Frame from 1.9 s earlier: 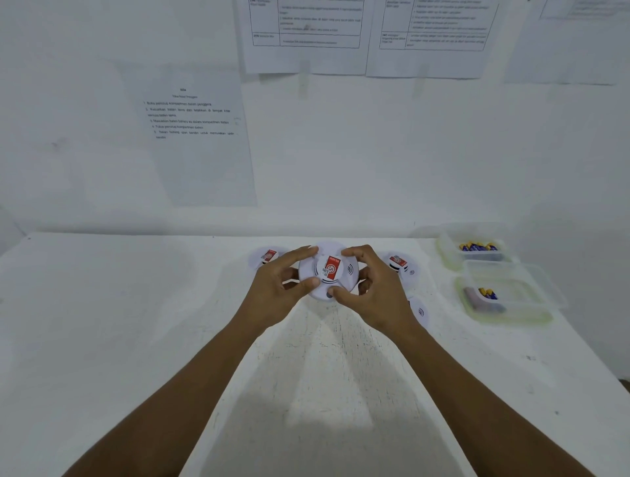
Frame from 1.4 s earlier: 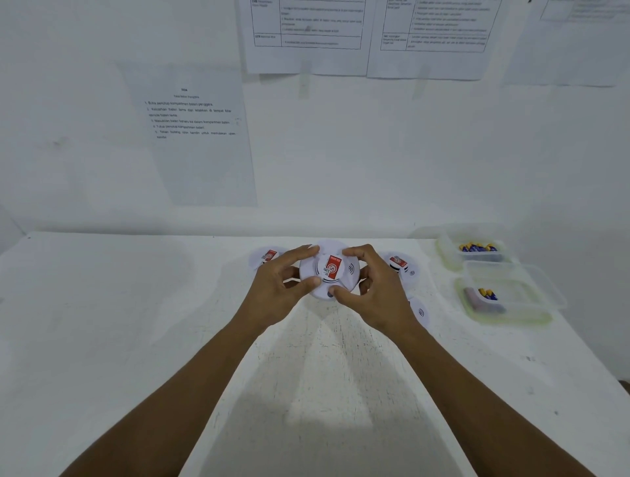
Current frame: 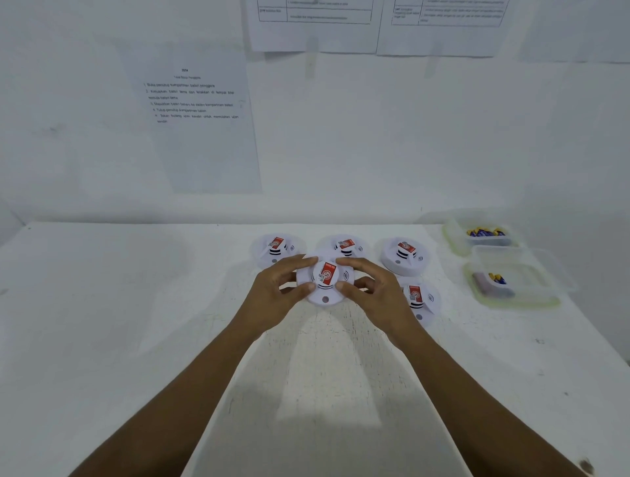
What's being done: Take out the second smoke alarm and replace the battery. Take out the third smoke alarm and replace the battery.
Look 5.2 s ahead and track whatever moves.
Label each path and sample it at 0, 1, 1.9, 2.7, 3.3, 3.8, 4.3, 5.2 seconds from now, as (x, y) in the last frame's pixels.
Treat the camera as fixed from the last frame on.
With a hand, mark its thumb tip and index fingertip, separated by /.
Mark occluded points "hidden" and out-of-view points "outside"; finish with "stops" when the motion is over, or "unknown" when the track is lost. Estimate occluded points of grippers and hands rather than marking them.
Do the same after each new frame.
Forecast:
white round smoke alarm: (326, 279) (328, 274) (330, 263) (328, 269) (324, 286) (318, 301) stops
white round smoke alarm: (277, 250) (277, 250) (277, 250) (277, 250) (277, 250) (277, 250) (279, 250) (328, 242)
left hand: (313, 285)/(315, 258) (316, 276)/(316, 253) (317, 266)/(319, 243) (314, 271)/(314, 248) (315, 296)/(313, 267) (311, 301)/(306, 285) (288, 272)/(271, 239) (330, 273)/(316, 224)
right hand: (338, 281)/(337, 260) (340, 276)/(340, 254) (342, 265)/(342, 245) (340, 270)/(340, 248) (332, 295)/(334, 268) (323, 305)/(327, 285) (328, 297)/(332, 281) (345, 247)/(361, 223)

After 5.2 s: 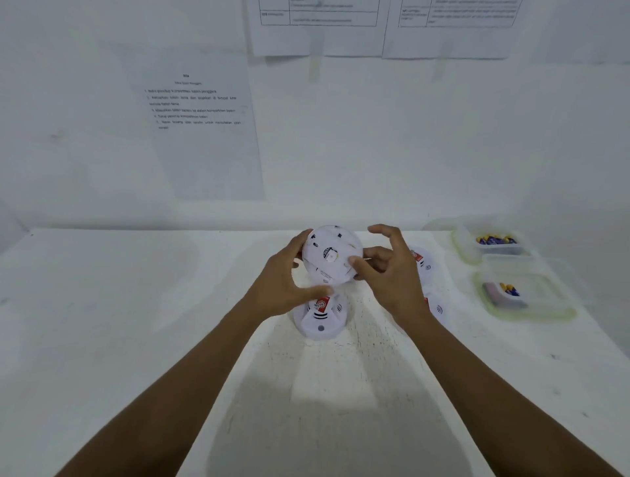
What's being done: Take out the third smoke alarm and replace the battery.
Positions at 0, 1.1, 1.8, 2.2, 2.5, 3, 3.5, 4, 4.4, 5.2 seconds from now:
white round smoke alarm: (332, 255) (337, 265) (247, 263) (234, 259) (260, 254) (383, 277) (531, 294) (560, 293) (561, 283) (552, 278)
white mounting plate: (332, 255) (342, 263) (308, 258) (296, 270) stops
black AA battery: hidden hidden (245, 250) (235, 247) (264, 241) (379, 258) (505, 270) (528, 268) (522, 255) (530, 290)
black AA battery: hidden hidden (248, 257) (239, 254) (266, 248) (378, 268) (426, 268) (476, 269) (517, 270) (515, 266)
left hand: (334, 285)/(320, 234) (344, 298)/(335, 239) (262, 297)/(247, 242) (251, 293)/(238, 239) (273, 288)/(267, 229) (383, 316)/(380, 247) (505, 327)/(488, 254) (529, 325)/(513, 254) (535, 316)/(503, 249) (524, 311)/(494, 245)
right hand: (350, 258)/(367, 232) (333, 281)/(344, 239) (321, 248)/(312, 235) (303, 252)/(297, 246) (281, 248)/(286, 236) (390, 266)/(398, 256) (489, 273)/(508, 246) (514, 271)/(530, 252) (522, 258)/(518, 253) (530, 278)/(525, 278)

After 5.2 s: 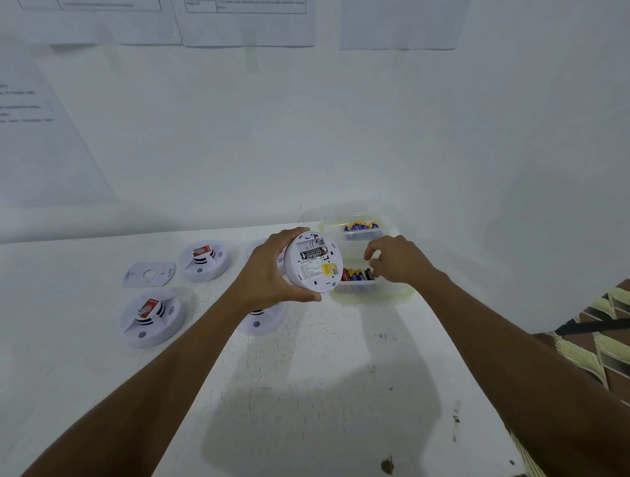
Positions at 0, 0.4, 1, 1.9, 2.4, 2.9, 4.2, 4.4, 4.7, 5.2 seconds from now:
white round smoke alarm: (313, 263) (312, 259) (313, 256) (319, 246) (313, 237) (311, 225) (301, 225) (302, 229) (299, 225) (295, 226)
black AA battery: (313, 253) (311, 250) (315, 248) (371, 269) (366, 275) stops
left hand: (321, 297)/(308, 233) (320, 294)/(308, 229) (327, 290)/(310, 228) (328, 279)/(314, 219) (323, 269)/(308, 211) (321, 254)/(307, 200) (317, 248)/(297, 201) (315, 258)/(296, 206) (311, 253)/(292, 203) (307, 251)/(290, 204)
right hand: (371, 262)/(368, 262) (363, 248)/(358, 249) (334, 240)/(327, 246) (366, 264)/(373, 261) (361, 217)/(361, 215) (338, 233)/(341, 222) (314, 224)/(309, 218) (329, 209)/(324, 208) (356, 223)/(353, 220) (336, 230)/(342, 222)

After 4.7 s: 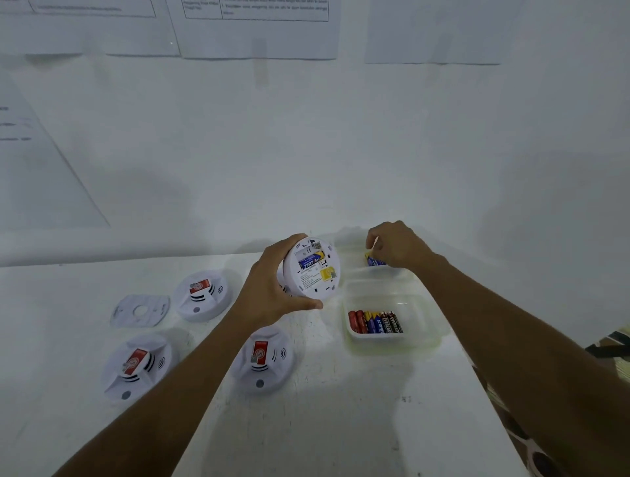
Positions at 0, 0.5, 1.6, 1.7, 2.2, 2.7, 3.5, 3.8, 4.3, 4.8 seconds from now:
white round smoke alarm: (312, 268) (308, 268) (312, 267) (312, 270) (279, 305) (191, 341) outside outside (94, 305) (141, 320)
white mounting plate: (140, 311) (140, 311) (140, 311) (140, 311) (140, 311) (140, 311) (136, 308) (138, 297) (137, 292) (165, 311)
blue and yellow AA battery: (311, 260) (307, 259) (312, 258) (313, 262) (259, 293) (191, 331) outside outside (86, 299) hidden
blue and yellow AA battery: hidden (350, 259) (348, 232) (335, 236) (271, 295) (197, 315) outside outside (82, 289) hidden
left hand: (325, 303)/(304, 239) (321, 300)/(301, 240) (325, 302)/(306, 237) (326, 305)/(307, 240) (303, 348)/(282, 275) (205, 389)/(189, 299) outside outside/(2, 287) (98, 355)/(96, 272) (150, 366)/(143, 283)
right hand: (375, 256)/(371, 253) (351, 263)/(359, 254) (348, 237)/(345, 219) (337, 241)/(342, 225) (269, 303)/(271, 292) (182, 319)/(208, 303) (116, 331)/(122, 303) (127, 299)/(123, 280) (120, 293)/(123, 281) (124, 333)/(147, 297)

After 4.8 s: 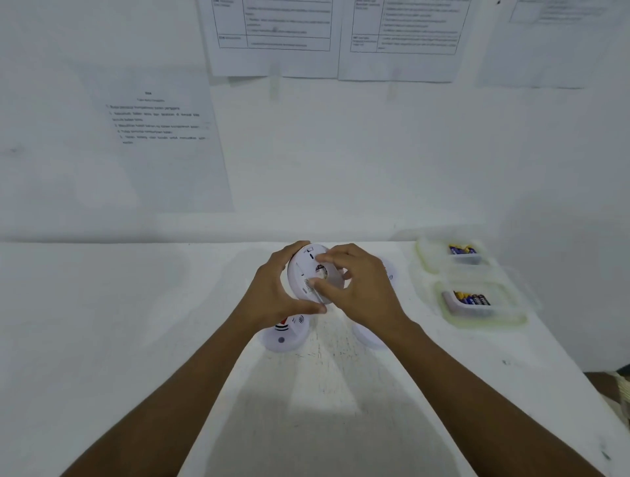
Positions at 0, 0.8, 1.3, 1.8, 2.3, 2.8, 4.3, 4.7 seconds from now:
white round smoke alarm: (315, 273) (320, 271) (337, 270) (351, 272) (354, 256) (352, 254) stops
left hand: (328, 307)/(311, 247) (343, 304)/(327, 244) (336, 305)/(324, 244) (346, 294)/(337, 230) (349, 288)/(344, 237) (343, 261)/(340, 229) (337, 260)/(333, 231) (337, 258)/(334, 230)
right hand: (310, 280)/(317, 257) (323, 259)/(339, 236) (359, 258)/(367, 229) (374, 250)/(368, 235) (369, 244)/(371, 237) (352, 271)/(363, 238) (349, 266)/(359, 236) (358, 259)/(360, 235)

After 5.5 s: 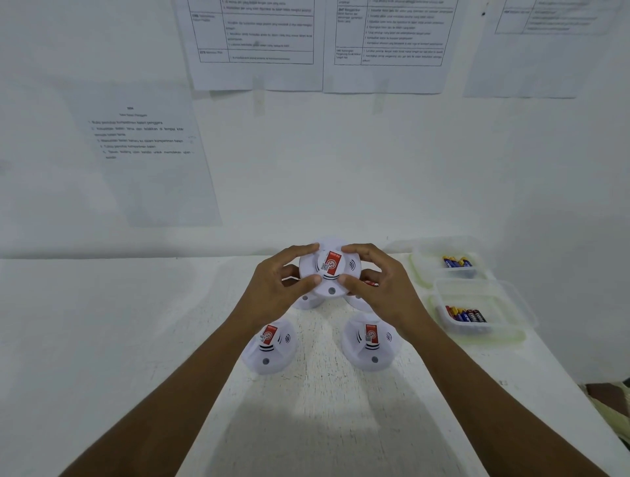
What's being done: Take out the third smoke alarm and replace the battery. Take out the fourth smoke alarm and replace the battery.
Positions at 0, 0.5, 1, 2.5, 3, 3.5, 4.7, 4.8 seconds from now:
white round smoke alarm: (330, 269) (331, 268) (330, 268) (312, 269) (255, 281) (224, 285) (236, 285) (236, 285)
white round smoke alarm: (307, 300) (307, 300) (307, 300) (307, 300) (307, 300) (307, 300) (313, 272) (320, 269)
left hand: (320, 276)/(317, 245) (320, 275)/(317, 244) (319, 276)/(316, 245) (308, 284)/(302, 250) (258, 295)/(245, 254) (228, 288)/(222, 273) (310, 282)/(300, 250) (310, 267)/(302, 249)
right hand: (339, 276)/(343, 251) (341, 275)/(344, 251) (340, 275)/(343, 252) (324, 284)/(328, 254) (271, 294)/(273, 270) (241, 292)/(245, 276) (321, 290)/(322, 246) (329, 279)/(331, 244)

